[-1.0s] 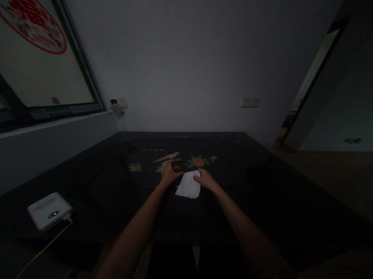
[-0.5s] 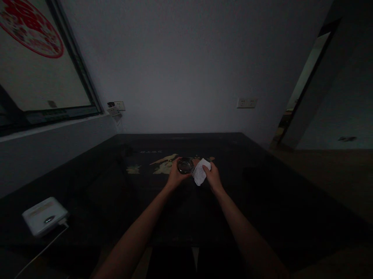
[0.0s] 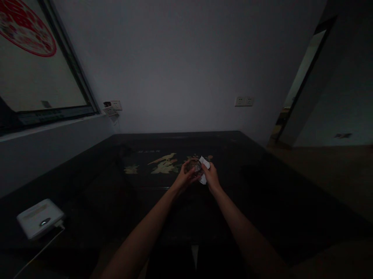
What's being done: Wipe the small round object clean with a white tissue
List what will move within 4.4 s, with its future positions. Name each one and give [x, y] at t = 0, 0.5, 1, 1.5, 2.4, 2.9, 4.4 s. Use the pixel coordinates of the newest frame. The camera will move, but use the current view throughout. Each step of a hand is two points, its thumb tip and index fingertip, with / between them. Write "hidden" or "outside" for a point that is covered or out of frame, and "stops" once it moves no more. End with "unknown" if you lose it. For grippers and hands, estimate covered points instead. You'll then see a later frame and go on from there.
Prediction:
white tissue: [204, 169] [200, 164] [202, 167] [195, 165] [193, 175] [194, 175] [193, 178]
left hand: [196, 169]/[191, 162] [182, 164]/[191, 163] [179, 165]/[190, 164] [184, 166]/[189, 163] [184, 164]/[191, 164] [186, 165]/[191, 165] [187, 165]/[192, 166]
right hand: [202, 164]/[203, 164] [199, 165]/[202, 161] [200, 169]/[200, 165] [204, 172]/[195, 166] [196, 181]/[187, 175] [197, 182]/[186, 176] [194, 183]/[187, 176]

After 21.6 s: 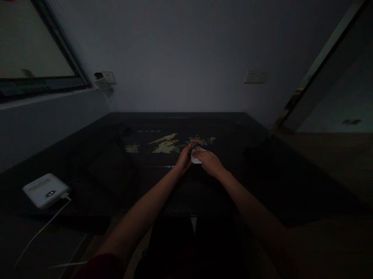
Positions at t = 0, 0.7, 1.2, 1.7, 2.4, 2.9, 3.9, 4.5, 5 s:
right hand: [202, 161]/[191, 155] [196, 156]/[192, 156] [200, 161]/[192, 156] [201, 159]/[191, 154] [198, 159]/[192, 159] [197, 159]/[192, 158] [201, 161]/[192, 156] [196, 157]/[192, 155] [196, 160]/[192, 160]

